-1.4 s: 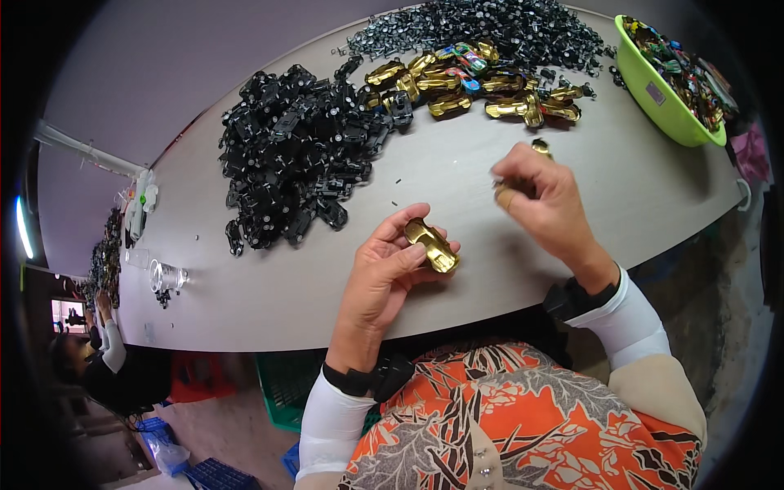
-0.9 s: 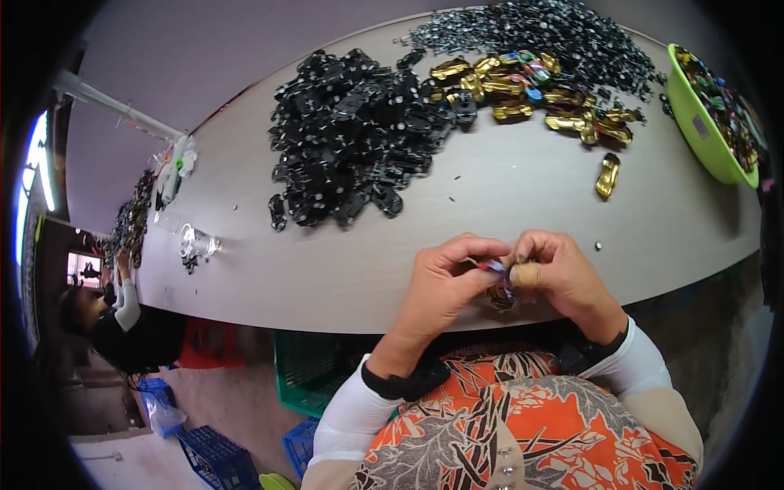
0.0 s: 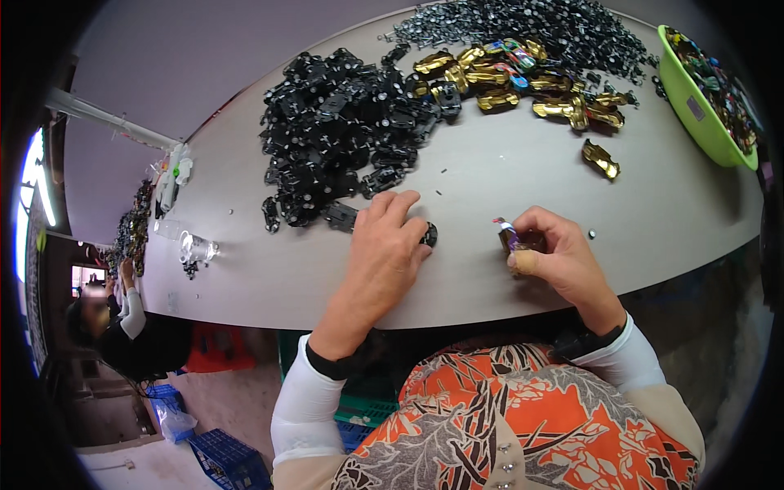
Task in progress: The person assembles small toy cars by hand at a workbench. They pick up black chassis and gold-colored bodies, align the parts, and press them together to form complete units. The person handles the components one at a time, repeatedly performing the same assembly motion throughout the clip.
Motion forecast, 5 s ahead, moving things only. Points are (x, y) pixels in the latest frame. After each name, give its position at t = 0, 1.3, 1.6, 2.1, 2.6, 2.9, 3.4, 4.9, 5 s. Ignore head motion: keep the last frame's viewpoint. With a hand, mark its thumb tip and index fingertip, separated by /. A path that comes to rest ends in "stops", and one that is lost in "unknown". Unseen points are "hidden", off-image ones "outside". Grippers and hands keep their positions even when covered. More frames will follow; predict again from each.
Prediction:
purple car body with gold interior: (510, 243) (526, 245) (510, 251) (507, 252) (487, 262) (491, 262) (496, 270) (467, 283) (469, 282)
black car chassis: (424, 233) (475, 251) (476, 259) (479, 264) (480, 264) (484, 263) (492, 272) (460, 292) (462, 292)
small metal hand tool: hidden hidden (529, 260) (527, 264) (510, 276) stops
left hand: (421, 248)/(423, 227) (476, 265)/(468, 210) (470, 271)/(463, 214) (477, 277)/(469, 218) (486, 283)/(482, 239) (488, 277)/(489, 239) (487, 288)/(490, 252) (471, 285)/(475, 268) (473, 290)/(480, 275)
right hand: (511, 261)/(514, 242) (525, 259)/(527, 228) (509, 272)/(516, 237) (509, 274)/(515, 245) (501, 283)/(492, 252) (502, 282)/(496, 259) (507, 288)/(505, 267) (516, 283)/(516, 281) (520, 281)/(519, 279)

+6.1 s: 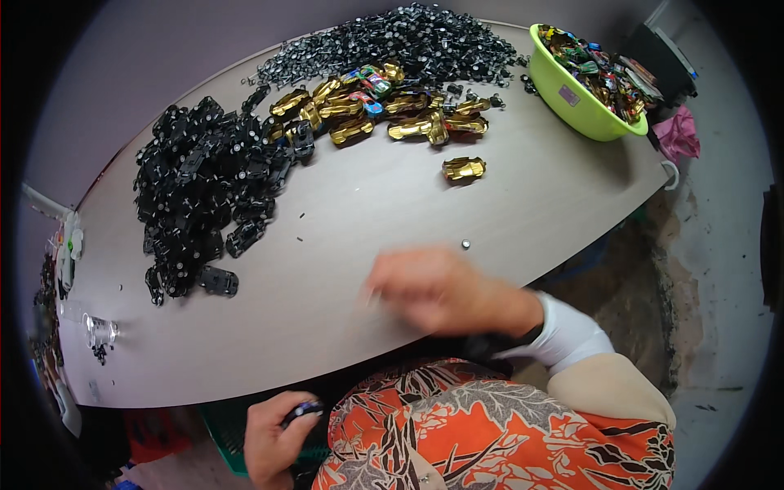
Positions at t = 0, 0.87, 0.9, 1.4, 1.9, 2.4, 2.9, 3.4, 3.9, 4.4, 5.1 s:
yellow car body with gold interior: (463, 169) (392, 239) (389, 240) (381, 305) (373, 334) (364, 301) (374, 315) (373, 294) (372, 303) (370, 299) (361, 309)
black car chassis: (218, 282) (238, 293) (251, 288) (342, 292) (308, 292) (322, 294) (327, 295) (349, 302) (362, 315) (341, 311) (356, 315)
small metal hand tool: (372, 298) (379, 281) (380, 281) (383, 272) (385, 280) (386, 288) (388, 298) (392, 292) (393, 302) (391, 307) (385, 321)
left hand: (312, 418)/(311, 405) (248, 298)/(248, 279) (259, 298)/(255, 279) (342, 283)/(341, 255) (301, 286)/(293, 262) (349, 295)/(329, 268) (354, 298)/(334, 265) (340, 301)/(342, 265) (361, 332)/(350, 282) (347, 326)/(326, 279) (365, 332)/(352, 291)
right hand: (396, 292)/(375, 292) (403, 222)/(403, 209) (403, 220)/(404, 209) (392, 266)/(396, 262) (391, 327)/(374, 316) (378, 283)/(368, 274) (384, 307)/(393, 301) (381, 308)/(378, 285) (379, 322)/(373, 291) (377, 319)/(369, 274) (382, 328)/(358, 301)

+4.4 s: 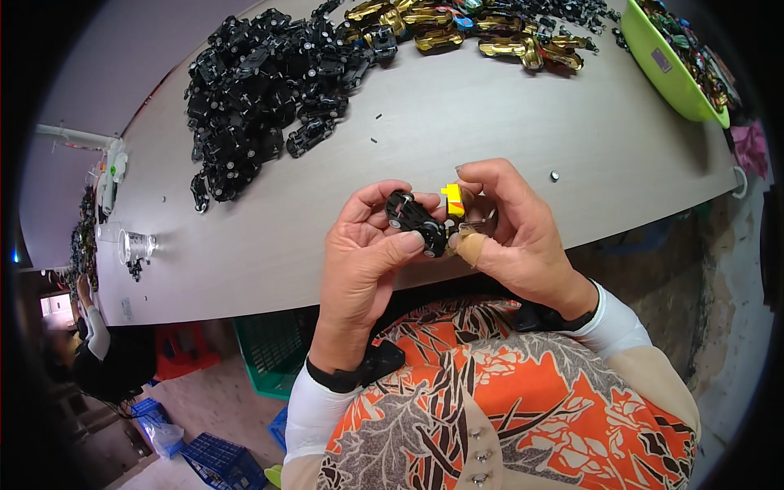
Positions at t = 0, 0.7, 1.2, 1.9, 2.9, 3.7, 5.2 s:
yellow car body with gold interior: (453, 211) (439, 222) (448, 238) (447, 252) (423, 235) (443, 267) hidden
black car chassis: (415, 222) (431, 229) (442, 243) (439, 264) (417, 241) (440, 274) hidden
blue car body with gold interior: (500, 48) (500, 48) (500, 48) (500, 48) (500, 48) (500, 48) (492, 118)
black car chassis: (310, 136) (310, 136) (310, 136) (310, 136) (310, 136) (310, 136) (328, 146)
small metal hand tool: (475, 224) (465, 240) (470, 252) (476, 256) (469, 234) (468, 266) hidden
left hand: (421, 239)/(403, 184) (438, 250)/(431, 200) (449, 258)/(445, 210) (445, 270)/(453, 246) (418, 237)/(413, 213) (455, 284)/(462, 265) (322, 172)/(322, 160)
right hand: (456, 237)/(455, 182) (458, 249)/(439, 211) (468, 258)/(452, 227) (483, 258)/(482, 258) (475, 237)/(467, 232) (473, 269)/(469, 261) (491, 112)/(490, 102)

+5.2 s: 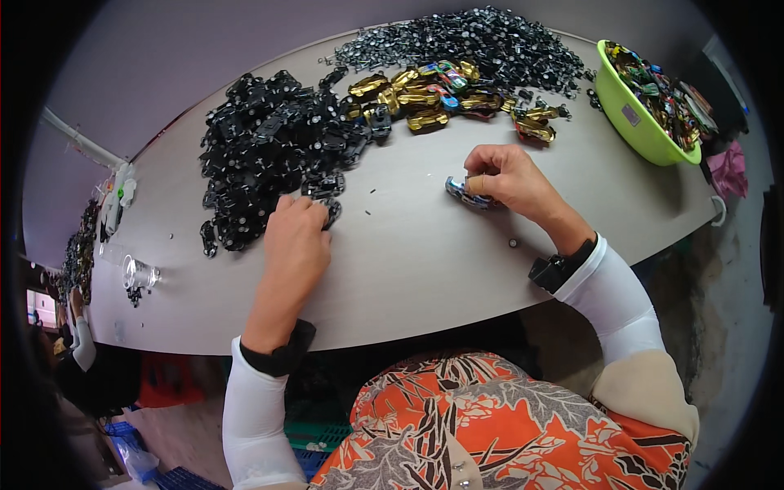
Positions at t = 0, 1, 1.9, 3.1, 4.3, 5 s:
blue car body with gold interior: (469, 194) (419, 259) (410, 267) (429, 270) (428, 279) (435, 284)
black car chassis: (328, 212) (382, 256) (377, 255) (390, 281) (408, 309) (388, 294)
small metal hand tool: hidden (441, 259) (437, 278) (447, 273) (453, 275) (459, 285)
left hand: (321, 234)/(323, 224) (409, 262)/(395, 244) (389, 264)/(378, 233) (382, 290)/(375, 252) (408, 295)/(411, 264) (391, 301)/(376, 259)
right hand: (470, 186)/(469, 177) (432, 276)/(424, 242) (424, 291)/(424, 264) (433, 281)/(439, 250) (437, 282)/(437, 252) (439, 298)/(453, 253)

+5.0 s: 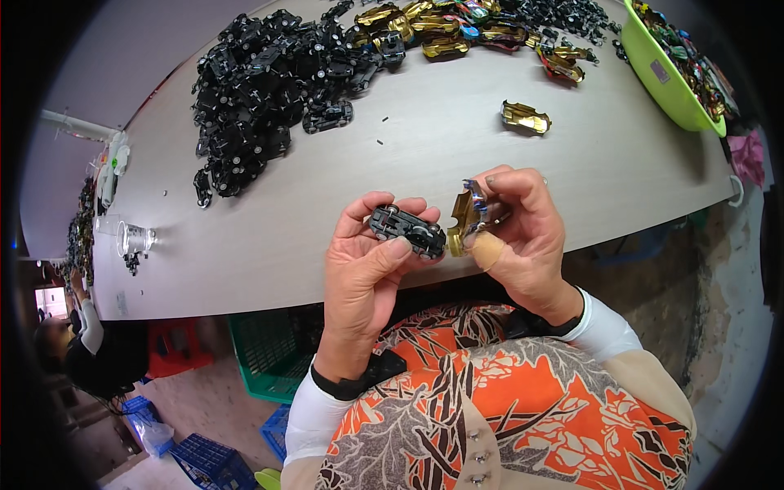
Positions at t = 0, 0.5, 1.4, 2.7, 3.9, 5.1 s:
blue car body with gold interior: (468, 217) (461, 221) (442, 237) (448, 241) (461, 256) (461, 280)
black car chassis: (407, 232) (407, 233) (433, 238) (440, 243) (453, 257) (454, 282)
small metal hand tool: (490, 223) (485, 229) (463, 247) (472, 242) (477, 250) (473, 277)
left hand: (409, 241)/(390, 193) (413, 246)/(390, 197) (440, 262)/(433, 208) (440, 260)/(444, 216) (449, 270)/(457, 229) (450, 292)/(446, 278)
right hand: (466, 238)/(484, 184) (459, 241)/(473, 199) (452, 259)/(440, 228) (456, 255)/(455, 234) (471, 264)/(467, 249) (468, 292)/(485, 279)

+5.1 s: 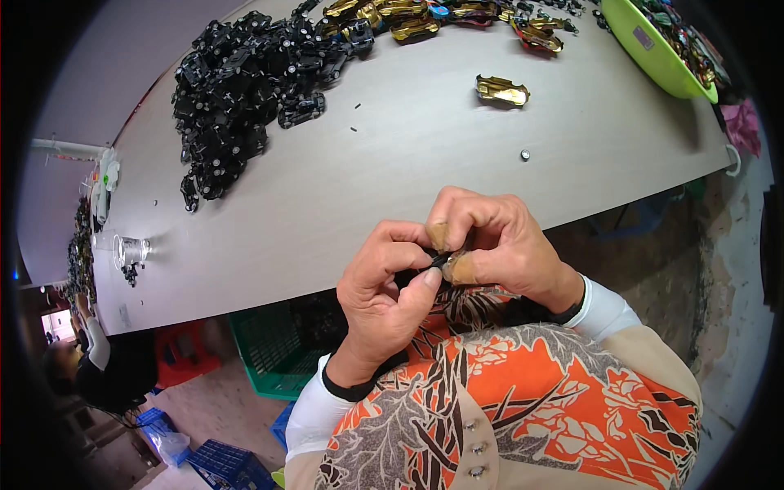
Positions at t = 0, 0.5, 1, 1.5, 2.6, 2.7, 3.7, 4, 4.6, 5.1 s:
blue car body with gold interior: (442, 261) (441, 252) (439, 247) (456, 264) (421, 228) (418, 226) (423, 229) (419, 247) (391, 284) (288, 337)
black car chassis: (435, 263) (435, 256) (430, 251) (450, 266) (418, 235) (415, 234) (421, 237) (418, 256) (389, 292) (286, 342)
small metal hand tool: (454, 257) (456, 240) (451, 240) (471, 250) (444, 228) (448, 225) (453, 223) (446, 246) (424, 281) hidden
left hand: (433, 274)/(426, 260) (442, 271)/(428, 248) (439, 267)/(425, 254) (446, 265)/(455, 228) (424, 237)/(418, 219) (420, 236)/(413, 217) (428, 242)/(430, 224) (436, 260)/(440, 244) (402, 293)/(402, 281) (297, 334)/(292, 332)
right hand: (451, 273)/(466, 259) (454, 257)/(470, 243) (448, 256)/(465, 245) (465, 268)/(475, 248) (454, 228)/(444, 217) (457, 223)/(447, 211) (463, 220)/(452, 215) (450, 249)/(440, 241) (432, 283)/(415, 275) (509, 95)/(490, 81)

